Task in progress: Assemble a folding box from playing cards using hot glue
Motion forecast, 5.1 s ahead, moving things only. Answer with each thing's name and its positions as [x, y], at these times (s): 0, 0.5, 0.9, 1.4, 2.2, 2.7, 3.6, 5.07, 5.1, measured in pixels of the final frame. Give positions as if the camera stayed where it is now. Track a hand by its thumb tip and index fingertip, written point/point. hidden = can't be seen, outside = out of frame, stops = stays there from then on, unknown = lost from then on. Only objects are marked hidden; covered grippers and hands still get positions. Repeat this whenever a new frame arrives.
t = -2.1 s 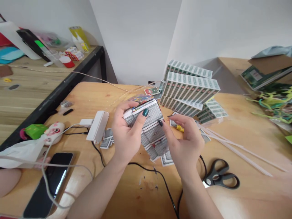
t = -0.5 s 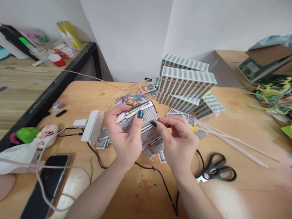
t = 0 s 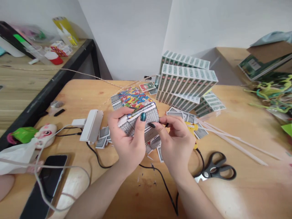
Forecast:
playing-card box with colorful sides: [141, 119] [141, 119] [145, 122] [143, 124] [145, 139] [145, 144] [142, 141] [139, 142] [139, 142]
yellow hot glue gun: [193, 128] [193, 128] [193, 128] [193, 128] [193, 128] [193, 128] [193, 128] [200, 109] [198, 107]
left hand: [144, 117]/[134, 112] [144, 119]/[134, 113] [151, 120]/[134, 106] [150, 116]/[128, 96] [152, 124]/[144, 100] [155, 123]/[147, 104] [153, 125]/[153, 103] [145, 123]/[145, 104] [145, 123]/[145, 104]
right hand: [156, 121]/[159, 122] [161, 120]/[160, 125] [161, 118]/[161, 124] [160, 120]/[163, 111] [155, 136]/[174, 93] [158, 120]/[159, 110] [164, 114]/[161, 105] [187, 119]/[205, 118] [186, 118]/[205, 117]

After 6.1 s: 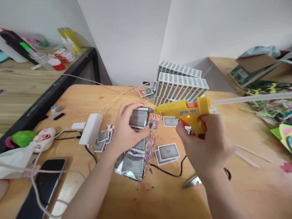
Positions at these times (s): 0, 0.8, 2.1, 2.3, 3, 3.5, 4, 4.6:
yellow hot glue gun: [188, 111] [187, 112] [187, 118] [186, 120] [187, 123] [188, 126] [188, 130] [191, 126]
left hand: [145, 125]/[145, 108] [148, 124]/[145, 107] [137, 111]/[140, 110] [137, 111]/[139, 109] [145, 116]/[141, 111] stops
right hand: [186, 123]/[195, 127] [184, 124]/[192, 128] [181, 129]/[193, 133] [181, 131]/[192, 134] [184, 137]/[193, 138] [185, 141]/[195, 142] [187, 145]/[196, 145] [189, 140]/[197, 140]

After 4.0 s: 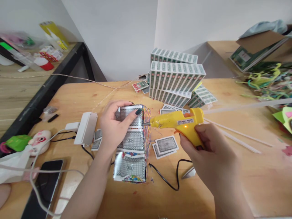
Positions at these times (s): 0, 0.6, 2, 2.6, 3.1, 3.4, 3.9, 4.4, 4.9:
playing-card box with colorful sides: [132, 143] [133, 144] [141, 157] [150, 154] [147, 154] [147, 154] [148, 154] [147, 154] [148, 152]
left hand: [136, 111]/[132, 106] [136, 110]/[133, 106] [129, 108]/[123, 107] [142, 122]/[142, 117] [141, 118]/[138, 106] [142, 119]/[137, 108] [144, 119]/[137, 111] [144, 120]/[136, 112] [144, 132]/[137, 108]
right hand: [183, 137]/[192, 136] [185, 132]/[194, 131] [148, 118]/[148, 105] [151, 117]/[154, 105] [145, 113]/[142, 112] [147, 113]/[143, 112] [148, 112]/[144, 111] [147, 112]/[144, 111] [147, 114]/[145, 110]

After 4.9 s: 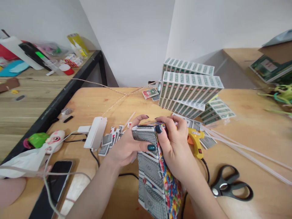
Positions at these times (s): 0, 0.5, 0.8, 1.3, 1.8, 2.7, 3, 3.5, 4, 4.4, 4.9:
left hand: [155, 148]/[147, 118] [158, 146]/[150, 120] [160, 145]/[150, 123] [161, 145]/[149, 123] [158, 138]/[148, 122] [155, 135]/[145, 122] [155, 138]/[145, 124] [154, 140]/[146, 124] [156, 137]/[146, 124] [157, 150]/[149, 123] [160, 156]/[151, 123]

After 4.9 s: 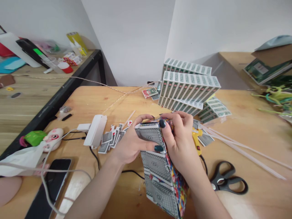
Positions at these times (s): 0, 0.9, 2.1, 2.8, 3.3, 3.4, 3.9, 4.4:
playing-card box with colorful sides: [162, 168] [160, 164] [149, 159] [148, 162] [147, 162] [147, 161] stops
left hand: [161, 149]/[152, 119] [159, 147]/[149, 118] [155, 132]/[142, 118] [152, 124]/[142, 119] stops
right hand: [163, 124]/[161, 118] [162, 123]/[167, 118] [160, 122]/[153, 123] [160, 125]/[152, 127] [157, 123]/[152, 129] [158, 123]/[152, 127] [155, 118]/[155, 131] [155, 117]/[157, 129]

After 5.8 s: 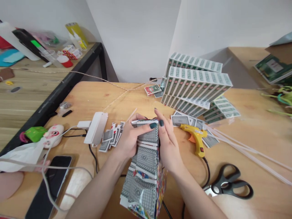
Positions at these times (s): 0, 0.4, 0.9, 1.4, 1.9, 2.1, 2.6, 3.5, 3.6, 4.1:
playing-card box with colorful sides: [145, 167] [145, 168] [146, 169] [146, 171] [146, 171] [146, 171] [145, 172] [143, 173] [143, 173] [141, 174]
left hand: [155, 125]/[146, 122] [155, 129]/[145, 122] [156, 130]/[145, 123] [157, 130]/[145, 124] [157, 143]/[146, 120] [159, 143]/[146, 120] [160, 143]/[144, 121] [158, 144]/[142, 123] stops
right hand: [160, 123]/[155, 112] [161, 128]/[153, 114] [162, 130]/[152, 115] [163, 131]/[152, 117] [165, 130]/[154, 114] [165, 130]/[154, 115] [165, 128]/[153, 115] [165, 129]/[152, 117] stops

